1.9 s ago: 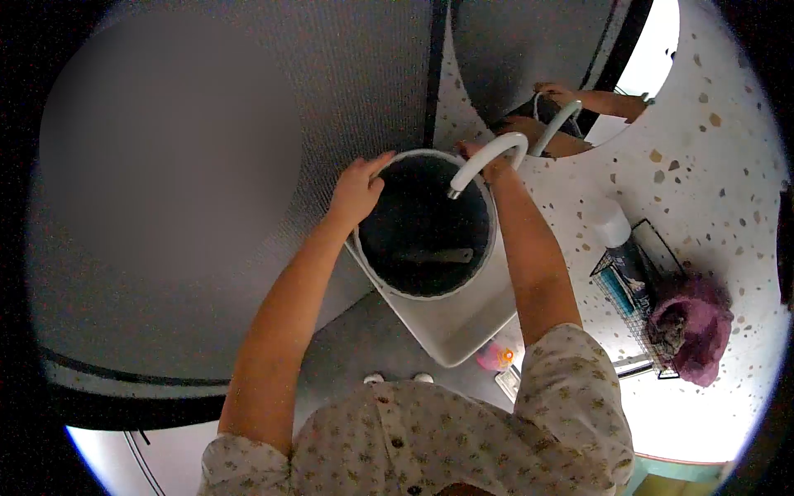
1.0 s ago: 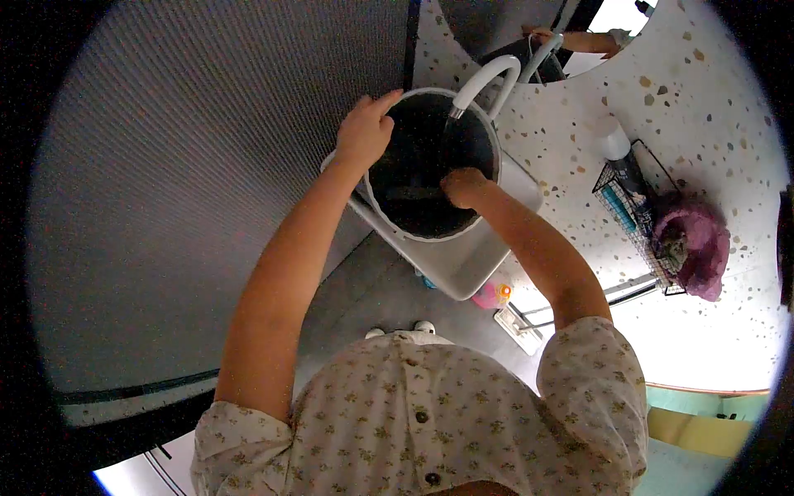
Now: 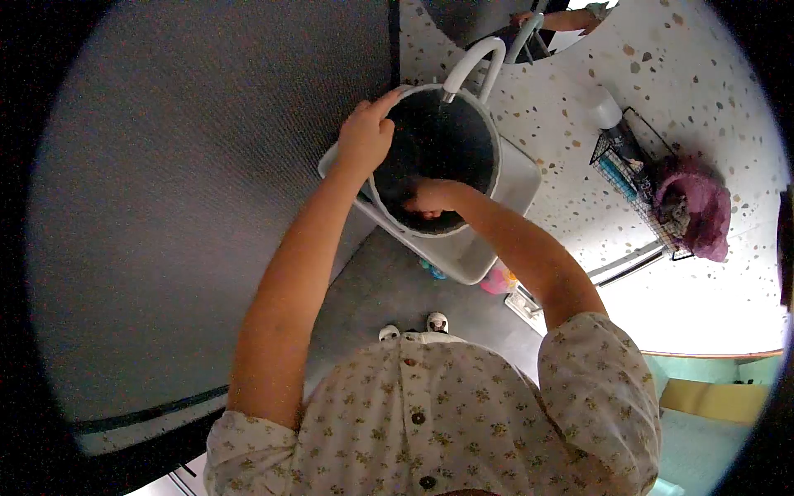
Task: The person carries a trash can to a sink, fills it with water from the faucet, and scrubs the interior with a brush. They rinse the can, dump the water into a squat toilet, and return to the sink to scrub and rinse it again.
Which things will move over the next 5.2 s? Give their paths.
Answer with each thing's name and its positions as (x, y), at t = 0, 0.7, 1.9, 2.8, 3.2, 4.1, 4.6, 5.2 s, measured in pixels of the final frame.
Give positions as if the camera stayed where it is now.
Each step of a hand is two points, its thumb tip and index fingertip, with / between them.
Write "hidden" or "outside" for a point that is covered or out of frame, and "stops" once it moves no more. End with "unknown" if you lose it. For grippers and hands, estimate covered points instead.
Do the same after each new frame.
gray plastic trash can: (434, 161) (434, 162) (426, 150) (428, 150) (427, 150) (424, 153) (418, 155) (418, 158)
long-handled gray scrub brush: (409, 181) (392, 157) (383, 160) (393, 145) hidden hidden (404, 174) (394, 130)
left hand: (384, 120)/(395, 92) (378, 127)/(388, 97) (374, 111)/(382, 97) (375, 113)/(380, 101) (374, 116)/(377, 103) (366, 123)/(371, 110) (358, 127)/(363, 111) (359, 129)/(365, 112)
right hand: (412, 209)/(411, 208) (377, 175)/(379, 168) (400, 187)/(399, 179) (414, 173)/(411, 167) (434, 153)/(431, 149) (422, 124)/(419, 119) (418, 191)/(412, 183) (423, 148)/(419, 144)

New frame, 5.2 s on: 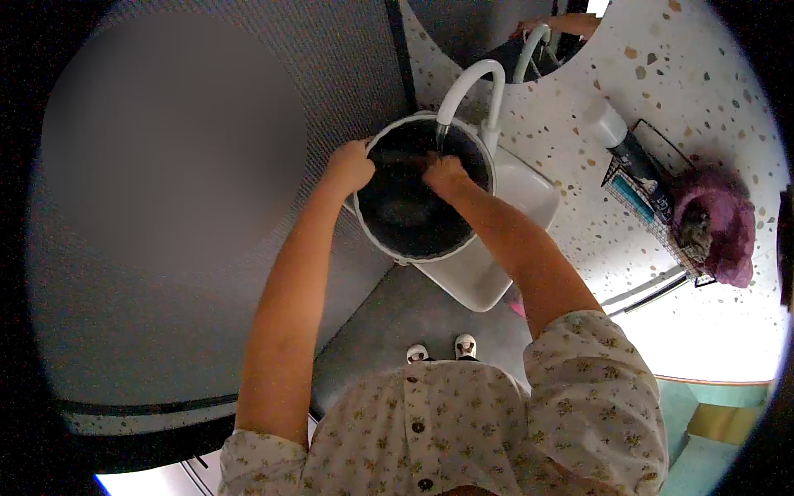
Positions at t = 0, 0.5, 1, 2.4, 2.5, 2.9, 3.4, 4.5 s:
long-handled gray scrub brush: (404, 159) hidden hidden (403, 211) (399, 202) (392, 189) (424, 184) (413, 206)
right hand: (434, 175)/(431, 171) (425, 229)/(429, 229) (450, 149)/(444, 145) (412, 231)/(416, 236) (389, 192)/(389, 200) (389, 213)/(388, 206) (431, 217)/(428, 207) (409, 224)/(408, 226)

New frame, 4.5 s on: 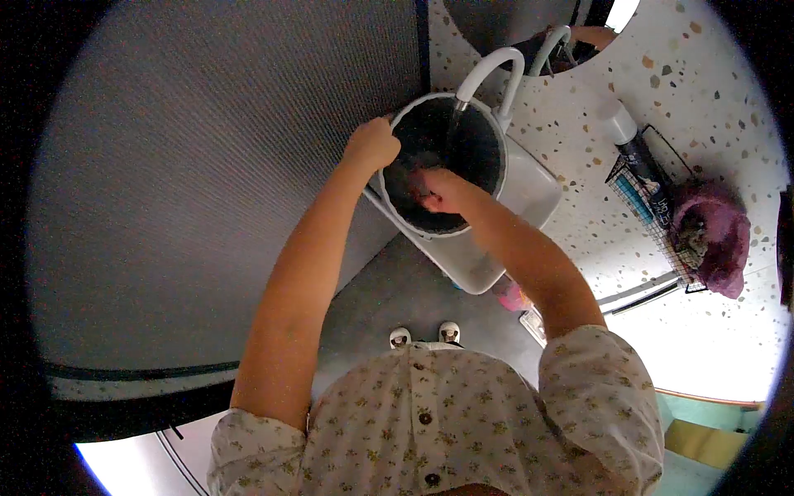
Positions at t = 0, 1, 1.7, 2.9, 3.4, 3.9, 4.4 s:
long-handled gray scrub brush: (419, 180) (411, 166) (420, 183) (477, 168) (530, 203) (488, 216) (490, 218)
left hand: (388, 140)/(389, 128) (384, 135)/(387, 121) (373, 130)/(374, 121) (378, 129)/(378, 121) (384, 130)/(380, 129) stops
right hand: (414, 197)/(412, 199) (412, 137)/(411, 148) (449, 199)/(444, 194) (501, 181)/(493, 189) (554, 236)/(541, 218) (520, 226)/(513, 217) (473, 82)/(468, 86)

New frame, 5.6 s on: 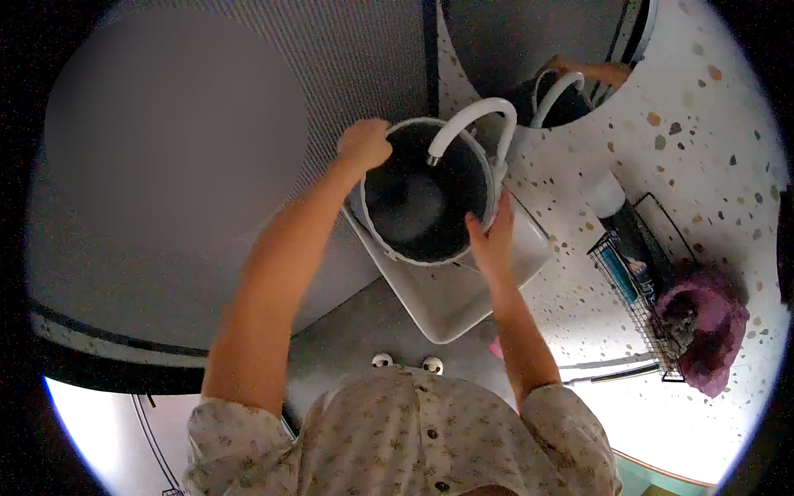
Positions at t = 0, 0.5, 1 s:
gray plastic trash can: (428, 192) (345, 197) (217, 347)
left hand: (378, 139)/(381, 129) (302, 133)/(302, 133) (202, 331)/(205, 332)
right hand: (466, 224)/(503, 199) (406, 247)/(432, 216) (219, 378)/(206, 351)

